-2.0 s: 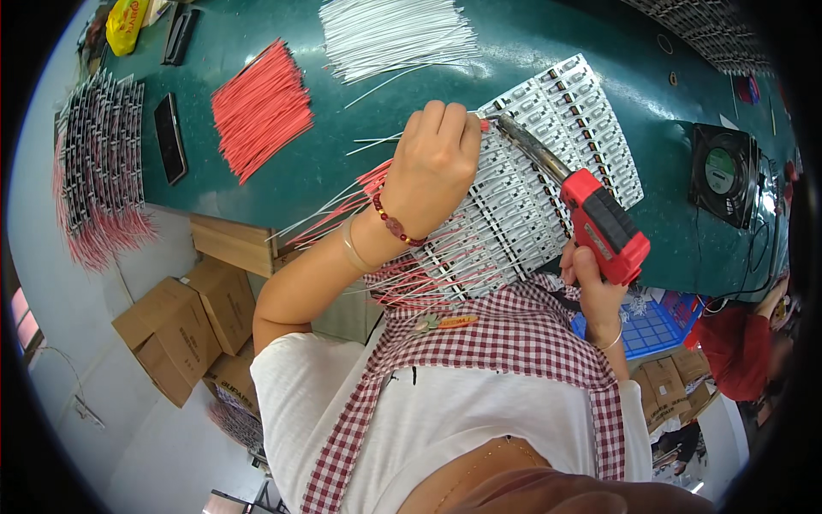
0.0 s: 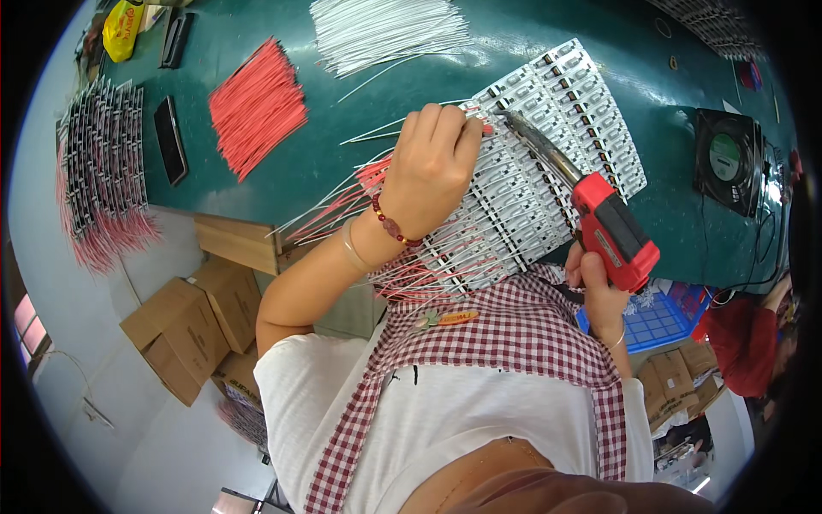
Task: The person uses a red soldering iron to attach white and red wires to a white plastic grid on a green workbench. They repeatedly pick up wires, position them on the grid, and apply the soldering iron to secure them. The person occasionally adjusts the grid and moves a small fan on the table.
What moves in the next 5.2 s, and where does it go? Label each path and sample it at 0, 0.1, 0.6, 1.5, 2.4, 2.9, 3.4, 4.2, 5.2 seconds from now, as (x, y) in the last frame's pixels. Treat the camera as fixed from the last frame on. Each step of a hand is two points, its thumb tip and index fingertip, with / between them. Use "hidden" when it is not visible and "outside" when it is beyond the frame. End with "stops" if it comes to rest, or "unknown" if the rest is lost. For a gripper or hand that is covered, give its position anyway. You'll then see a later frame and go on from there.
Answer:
red soldering iron: (605, 221) (604, 218) (601, 216) (607, 227) (613, 235) (606, 234) (618, 243) (617, 249) (614, 259)
small bunch of red wires: (378, 172) (376, 172) (377, 174) (380, 179) (380, 183) (379, 186) (379, 185) (385, 193) (392, 197)
right hand: (574, 251)/(572, 244) (578, 248)/(577, 227) (575, 248)/(576, 230) (588, 258)/(578, 256) (591, 268)/(583, 248) (574, 262)/(569, 259) (595, 277)/(587, 235) (593, 284)/(586, 239) (587, 290)/(586, 247)

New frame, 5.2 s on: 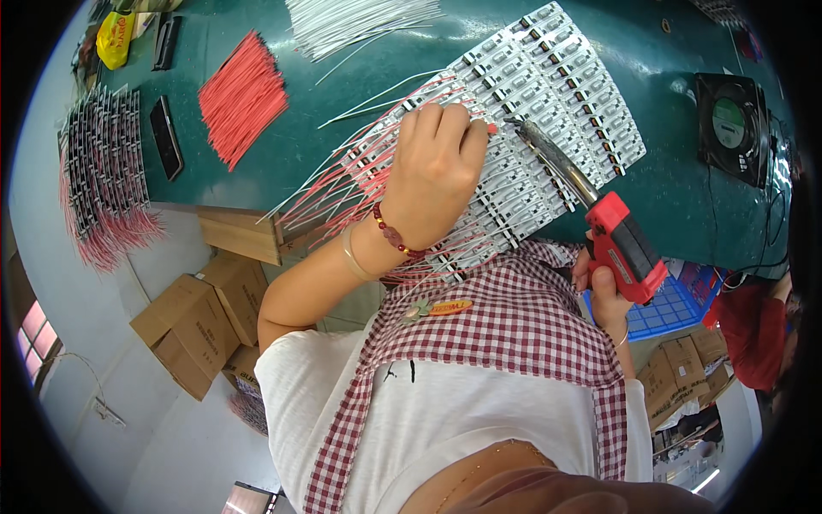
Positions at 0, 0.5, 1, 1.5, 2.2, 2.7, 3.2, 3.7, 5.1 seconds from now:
red soldering iron: (619, 238) (604, 233) (613, 233) (621, 240) (608, 245) (614, 252) (612, 253) (621, 260) (614, 273)
small bunch of red wires: (378, 179) (377, 181) (380, 177) (380, 190) (383, 183) (389, 193) (391, 195) (388, 199) (516, 172)
left hand: (467, 146)/(482, 125) (469, 148)/(483, 126) (477, 143)/(470, 137) (472, 153)/(486, 132) (471, 159)/(491, 137) (482, 168)/(498, 145) (478, 166)/(498, 147) (481, 162)/(497, 143) (489, 186)/(511, 168)
right hand: (591, 272)/(589, 227) (571, 265)/(575, 235) (580, 268)/(582, 230) (601, 275)/(589, 228) (577, 272)/(572, 265) (588, 279)/(577, 273) (583, 279)/(577, 273) (591, 289)/(583, 269) (585, 296)/(579, 282)

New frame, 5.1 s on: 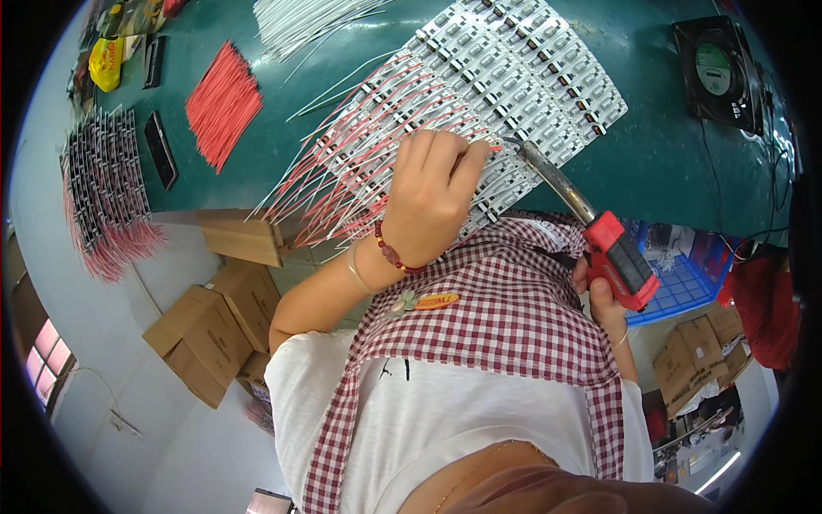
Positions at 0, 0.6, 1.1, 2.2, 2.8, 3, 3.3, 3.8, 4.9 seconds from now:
red soldering iron: (615, 252) (613, 251) (604, 248) (609, 256) (619, 258) (619, 259) (607, 258) (599, 261) (611, 269)
small bunch of red wires: (493, 149) (492, 146) (492, 145) (500, 153) (498, 150) (501, 150) (507, 161) hidden hidden
left hand: (467, 167)/(487, 145) (468, 164)/(485, 145) (468, 162)/(487, 143) (478, 168)/(491, 153) (481, 165)/(488, 153) (481, 168)/(493, 154) (484, 175)/(501, 160) (485, 170)/(498, 159) (499, 172)/(502, 170)

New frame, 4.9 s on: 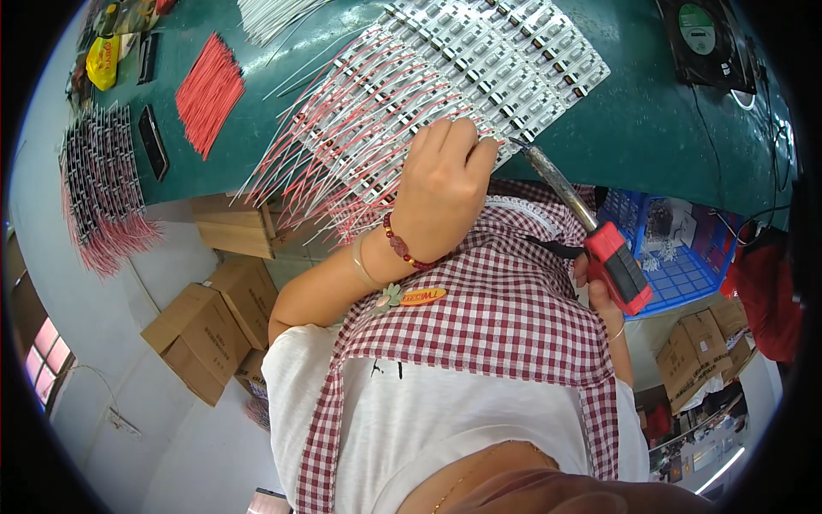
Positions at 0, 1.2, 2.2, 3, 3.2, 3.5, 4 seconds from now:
red soldering iron: (613, 260) (622, 263) (665, 146) (757, 223) (758, 180) (753, 148) (762, 159)
white plastic grid: (447, 94) (444, 93) (407, 112) (399, 105) stops
left hand: (488, 153)/(491, 150) (484, 153)/(486, 142) (442, 177)/(431, 99) (615, 103)/outside (661, 86)/outside (660, 103)/outside (672, 97)/outside
right hand: (579, 272)/(580, 264) (602, 289)/(586, 261) (671, 171)/(626, 135) (755, 231)/(746, 196) (760, 188)/(748, 153) (760, 161)/(745, 122) (769, 167)/(755, 129)

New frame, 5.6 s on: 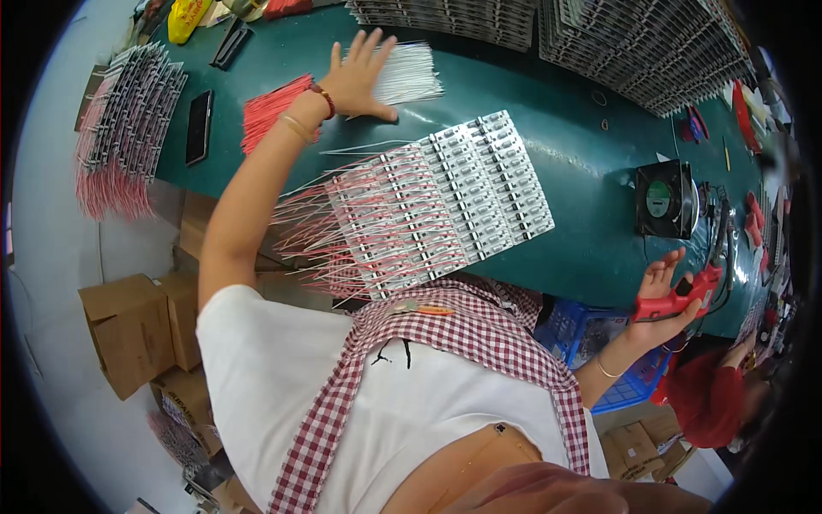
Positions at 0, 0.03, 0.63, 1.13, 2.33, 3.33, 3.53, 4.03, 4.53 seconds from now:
red soldering iron: (697, 290) (698, 284) (688, 273) (680, 263) (668, 241) (652, 235) (638, 236) (626, 230) (638, 224)
pile of white wires: (405, 73) (405, 73) (420, 82) (478, 79) (469, 82) stops
pile of red wires: (272, 112) (272, 112) (272, 112) (272, 112) (362, 81) (361, 93) stops
black smartphone: (199, 127) (199, 127) (199, 127) (199, 127) (199, 127) (235, 117) (263, 108) (251, 105) (267, 100)
left hand: (392, 98)/(387, 34) (392, 105)/(390, 38) (422, 100)/(433, 64) (481, 99)/(481, 49) (374, 98)/(374, 62) (242, 142)/(240, 119) (269, 137)/(268, 112) (248, 132)/(234, 108) (268, 128)/(260, 103)
right hand: (699, 307)/(692, 285) (699, 301)/(692, 279) (686, 288)/(675, 266) (680, 277)/(670, 255) (669, 256)/(653, 233) (652, 247)/(634, 231) (639, 247)/(620, 233) (629, 241)/(608, 229) (640, 236)/(620, 221)

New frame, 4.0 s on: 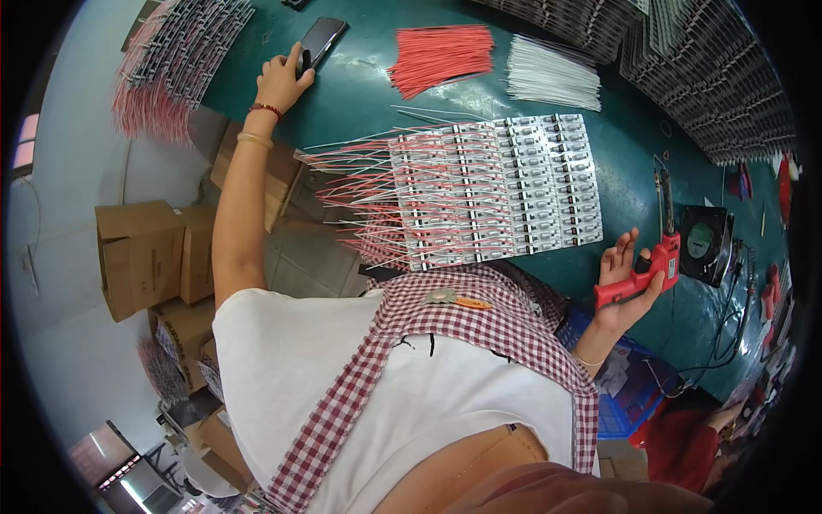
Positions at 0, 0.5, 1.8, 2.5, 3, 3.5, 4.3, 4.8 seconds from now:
red soldering iron: (663, 262) (675, 260) (647, 256) (643, 257) (640, 254) (661, 271) (612, 228) (619, 240)
black smartphone: (317, 45) (336, 43) (353, 32) stops
small bunch of white wires: hidden hidden hidden hidden (488, 223) (477, 130) (488, 134) (487, 135)
left hand: (309, 72)/(297, 45) (331, 71)/(327, 45) (567, 95)/(566, 91) (516, 137)/(523, 134) (503, 247)/(510, 238) (518, 132)/(526, 128) (518, 148)/(538, 138) (521, 149)/(538, 140)
right hand: (663, 273)/(647, 256) (673, 272)/(660, 252) (651, 264)/(630, 247) (645, 264)/(622, 245) (640, 261)/(615, 246) (656, 280)/(632, 258) (587, 245)/(589, 245) (588, 254)/(592, 253)

